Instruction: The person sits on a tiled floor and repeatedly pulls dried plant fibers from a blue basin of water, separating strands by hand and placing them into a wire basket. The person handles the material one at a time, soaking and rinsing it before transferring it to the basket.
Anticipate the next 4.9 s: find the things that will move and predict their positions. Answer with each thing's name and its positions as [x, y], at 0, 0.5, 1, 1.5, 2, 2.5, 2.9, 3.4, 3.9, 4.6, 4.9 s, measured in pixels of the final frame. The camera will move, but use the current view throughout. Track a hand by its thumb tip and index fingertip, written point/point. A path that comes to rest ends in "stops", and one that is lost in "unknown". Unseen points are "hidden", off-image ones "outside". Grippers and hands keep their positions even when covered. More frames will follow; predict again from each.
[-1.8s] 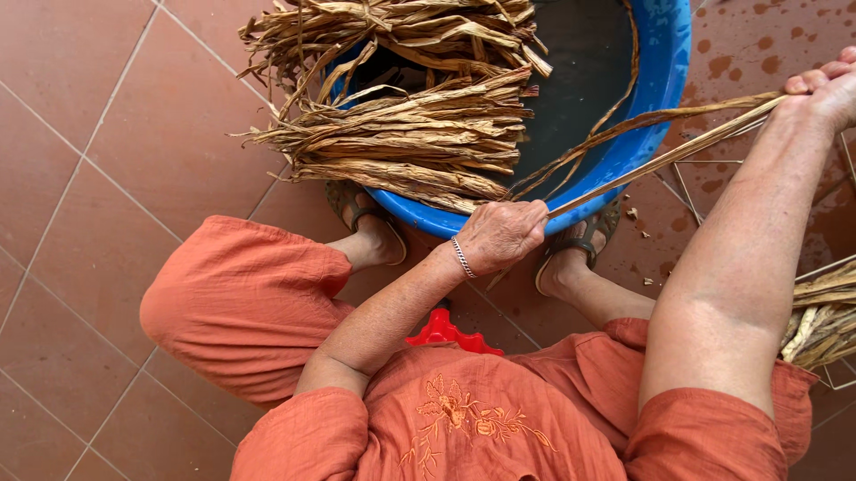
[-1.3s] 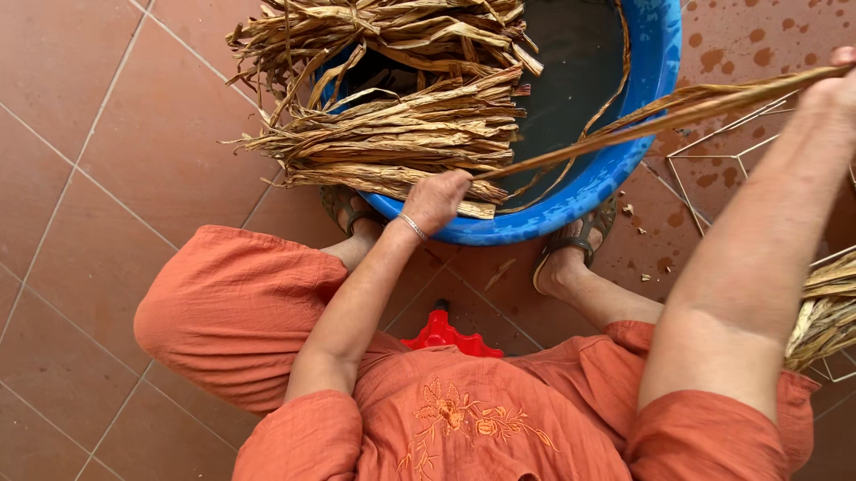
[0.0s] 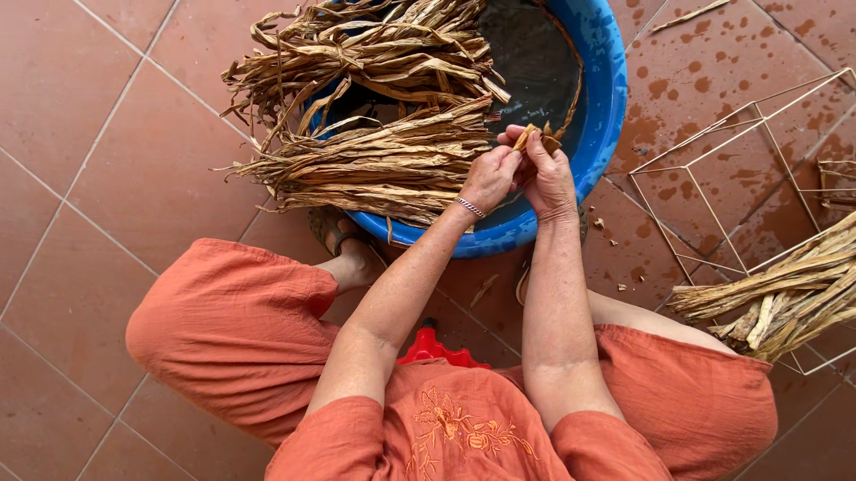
bunch of wet plant fiber strands: [542, 139] [575, 153] [576, 160] [627, 151] [657, 139] [593, 154] [557, 163] [543, 130] [585, 115] [601, 141] [602, 138]
left hand: [518, 153]/[521, 165] [553, 175]/[544, 179] [540, 202]/[530, 205] [516, 233]/[508, 235] [477, 245]/[472, 248] [444, 230]/[440, 233] [464, 200]/[466, 195] [503, 145]/[499, 142] [566, 128]/[564, 125] [583, 169]/[575, 170] [550, 190]/[547, 191]
right hand: [537, 137]/[515, 134] [607, 112]/[592, 117] [653, 105]/[646, 107] [734, 103]/[737, 93] [839, 74]/[832, 72] unknown

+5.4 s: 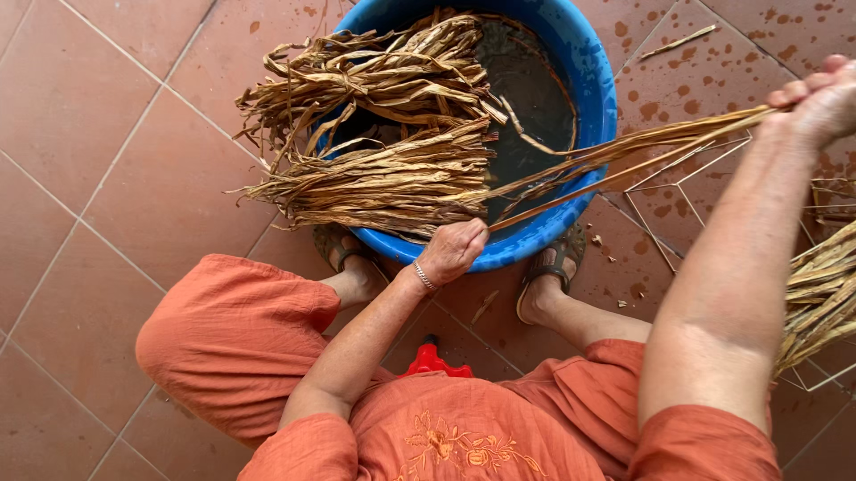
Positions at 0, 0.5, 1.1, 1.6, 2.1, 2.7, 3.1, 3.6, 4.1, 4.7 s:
bunch of wet plant fiber strands: [635, 144] [656, 129] [533, 170] [521, 153] [542, 142] [584, 157] [619, 146] [634, 142] [583, 182] [573, 150]
left hand: [483, 234]/[481, 237] [424, 237]/[430, 223] [427, 194]/[425, 191] [483, 177]/[484, 173] [517, 162]/[514, 168] [518, 211]/[515, 214] [474, 229]/[469, 234] [436, 237]/[441, 230] [455, 219]/[457, 213] [488, 154]/[475, 153]
right hand: outside/[839, 47] [829, 7]/[804, 29] [508, 164]/[517, 159] [500, 140]/[493, 143] [534, 125]/[526, 131] [681, 86]/[660, 88] [767, 72]/[750, 70] [767, 45]/[740, 54] [601, 116]/[592, 127] [564, 110]/[560, 110]

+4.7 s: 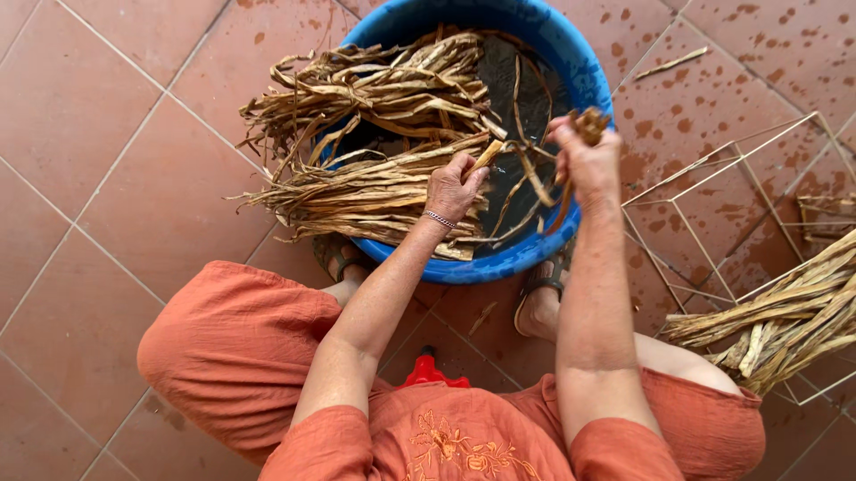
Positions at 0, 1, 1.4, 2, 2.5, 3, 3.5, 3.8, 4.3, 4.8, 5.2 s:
bunch of wet plant fiber strands: [568, 167] [569, 132] [572, 171] [610, 169] [578, 167] [524, 210] [525, 179] [554, 154] [571, 182] [596, 181] [601, 174]
left hand: [486, 169]/[474, 167] [555, 147]/[546, 153] [548, 201]/[542, 205] [457, 248]/[453, 251] [452, 218]/[456, 211] [454, 188]/[453, 186] [512, 162]/[516, 161] [539, 166]/[533, 179] [541, 222]/[536, 225] [489, 252]/[483, 261] [433, 243]/[428, 250]
right hand: [560, 128]/[557, 128] [578, 113]/[569, 120] [635, 123]/[622, 122] [770, 123]/[747, 117] [600, 99]/[599, 110] [503, 177]/[506, 174] [518, 150]/[513, 151] [560, 132]/[554, 138] [636, 131]/[627, 135] [696, 142]/[693, 138] [751, 130]/[745, 124]

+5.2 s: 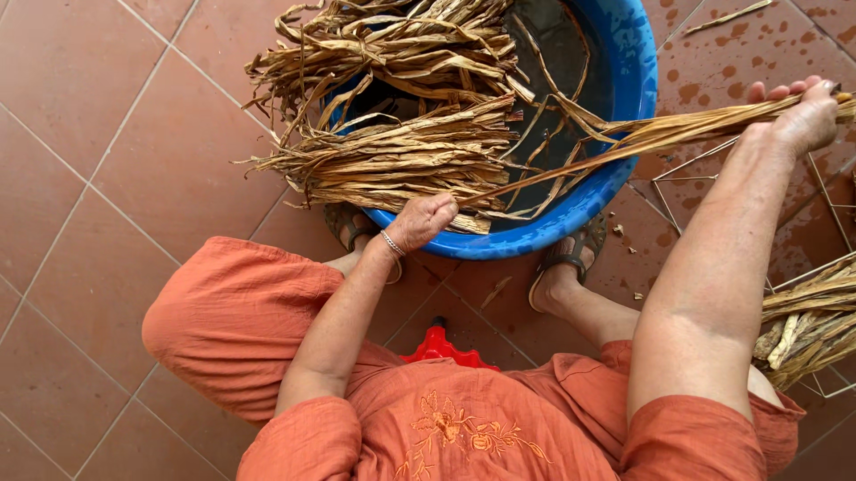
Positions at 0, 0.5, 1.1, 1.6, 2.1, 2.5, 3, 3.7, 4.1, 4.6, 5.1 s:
bunch of wet plant fiber strands: [642, 138] [628, 119] [537, 158] [552, 121] [568, 116] [583, 126] [604, 140] [644, 124] [665, 121] [668, 117] [564, 162]
left hand: [450, 209]/[445, 217] [463, 211]/[463, 205] [482, 176]/[478, 168] [529, 111]/[532, 113] [555, 137]/[543, 141] [572, 158]/[560, 157] [574, 185]/[562, 186] [527, 227]/[519, 229] [492, 247]/[486, 249] [476, 217]/[472, 218] [495, 230]/[500, 218]
right hand: [829, 88]/[823, 81] [715, 34]/[703, 40] [514, 146]/[516, 149] [532, 106]/[526, 106] [573, 91]/[571, 99] [615, 85]/[611, 92] [667, 94]/[668, 97] [763, 87]/[774, 83] [843, 78]/[850, 74] outside [527, 160]/[530, 153]

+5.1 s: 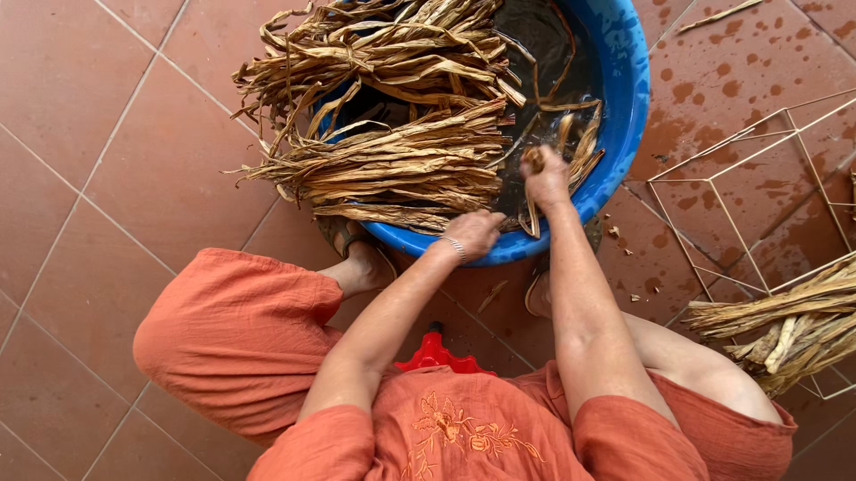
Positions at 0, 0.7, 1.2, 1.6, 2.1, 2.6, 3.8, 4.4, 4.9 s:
bunch of wet plant fiber strands: [562, 160] [550, 143] [560, 114] [575, 103] [598, 133] [635, 129] [656, 103] [552, 154] [562, 133]
left hand: [493, 229]/[498, 217] [483, 148]/[480, 146] [535, 119]/[527, 101] [552, 116]/[544, 125] [563, 166]/[552, 172] [534, 207]/[528, 209] [468, 217]/[469, 197] [474, 181]/[472, 175] [555, 106]/[554, 117]
right hand: [524, 158]/[527, 151] [552, 103]/[548, 107] [544, 96]/[530, 93] [562, 86]/[549, 96] [650, 74]/[633, 90] [758, 71]/[746, 77] [806, 23]/[772, 31] [507, 157]/[510, 152] [561, 101]/[549, 97]

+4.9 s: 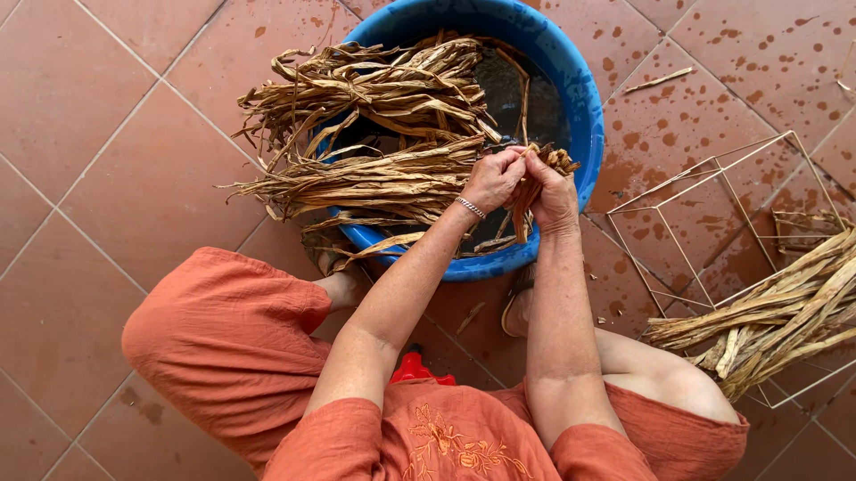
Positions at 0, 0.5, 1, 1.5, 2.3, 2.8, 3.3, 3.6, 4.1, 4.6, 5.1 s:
bunch of wet plant fiber strands: [530, 180] [535, 170] [561, 188] [593, 177] [607, 184] [524, 192] [519, 199] [515, 187] [508, 186] [517, 182] [552, 196]
left hand: [523, 158]/[523, 168] [525, 187]/[524, 208] [527, 225]/[522, 238] [511, 245]/[504, 259] [456, 279]/[453, 282] [442, 269]/[432, 263] [406, 244]/[408, 237] [432, 185]/[435, 182] [479, 181]/[485, 185] [506, 182]/[506, 192] [494, 237]/[491, 248]
right hand: [529, 153]/[519, 150] [543, 148]/[538, 154] [601, 145]/[595, 149] [660, 140]/[663, 139] [763, 152]/[760, 146] [534, 151]/[544, 152] [510, 184]/[512, 179] [512, 158]/[523, 154] [499, 155]/[497, 153] [531, 144]/[529, 149] [607, 151]/[611, 152]

